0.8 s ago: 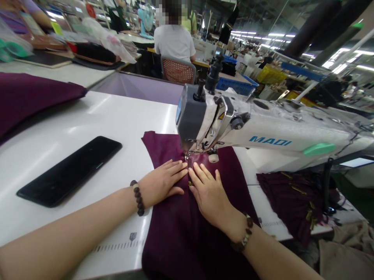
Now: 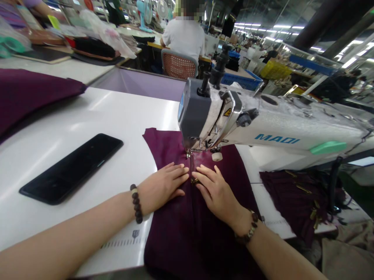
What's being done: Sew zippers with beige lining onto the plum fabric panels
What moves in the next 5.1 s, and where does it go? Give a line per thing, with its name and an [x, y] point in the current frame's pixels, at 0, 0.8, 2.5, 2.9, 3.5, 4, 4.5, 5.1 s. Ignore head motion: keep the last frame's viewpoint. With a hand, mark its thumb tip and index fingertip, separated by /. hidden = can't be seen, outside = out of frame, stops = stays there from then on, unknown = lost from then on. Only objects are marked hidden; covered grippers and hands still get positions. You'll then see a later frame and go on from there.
plum fabric panel with zipper: [194, 201] [198, 223] [203, 205] [203, 218] [197, 214] [199, 215] [196, 214] [193, 200]
left hand: [185, 195]/[190, 178] [166, 272]/[192, 261] [195, 277]/outside outside/[176, 275] [171, 279]/[188, 209] [181, 268]/[187, 210] [186, 255]/[190, 213] [181, 245]/[189, 188]
right hand: [199, 184]/[191, 175] outside/[191, 243] outside/[209, 265] outside/[195, 248] [207, 279]/[194, 246] [208, 265]/[191, 249] [209, 246]/[196, 224] [202, 201]/[192, 184]

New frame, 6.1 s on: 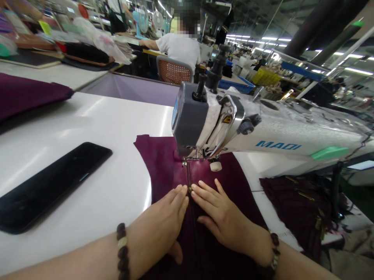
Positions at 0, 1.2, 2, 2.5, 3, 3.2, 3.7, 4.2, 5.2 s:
plum fabric panel with zipper: [192, 210] [191, 202] [191, 199] [190, 199] [190, 203] [191, 205] [193, 208] [192, 203] [191, 184]
left hand: [184, 269]/[188, 200] [178, 241]/[187, 186] [181, 228]/[187, 183] [182, 226]/[187, 181] [184, 224]/[190, 185] [182, 223]/[187, 186] [186, 266]/[191, 217] [188, 270]/[194, 220] [186, 224]/[191, 192]
right hand: [203, 215]/[190, 196] [198, 198]/[188, 180] [195, 191]/[187, 174] [194, 176]/[187, 171] [193, 161]/[189, 164] [194, 177]/[192, 168] [197, 205]/[191, 183] [198, 203]/[191, 182] [194, 178]/[190, 163]

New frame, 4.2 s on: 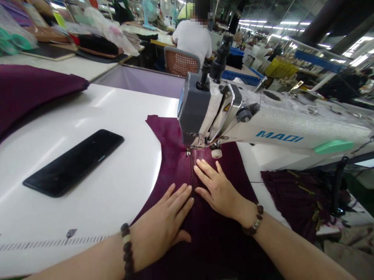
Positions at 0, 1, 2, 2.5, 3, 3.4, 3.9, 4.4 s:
plum fabric panel with zipper: [194, 187] [194, 171] [193, 160] [191, 156] [190, 153] [192, 154] [193, 154] [201, 161]
left hand: [189, 240]/[195, 201] [188, 204]/[194, 178] [189, 194]/[192, 169] [189, 181]/[192, 163] [189, 174]/[192, 159] [187, 174]/[191, 160] [185, 173]/[190, 159] [185, 167]/[185, 156]
right hand: [199, 187]/[194, 169] [197, 166]/[194, 152] [196, 162]/[193, 154] [197, 156]/[194, 158] [201, 154]/[194, 155] [198, 154]/[195, 157] [197, 154]/[195, 156] [201, 181]/[200, 170]

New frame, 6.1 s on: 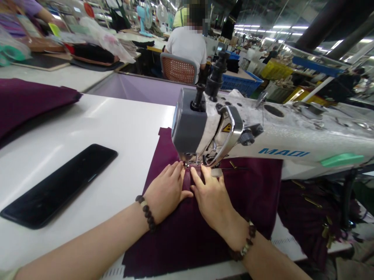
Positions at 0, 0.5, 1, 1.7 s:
left hand: [191, 193]/[186, 168] [191, 193]/[185, 168] [191, 191]/[184, 170] [194, 184]/[184, 169]

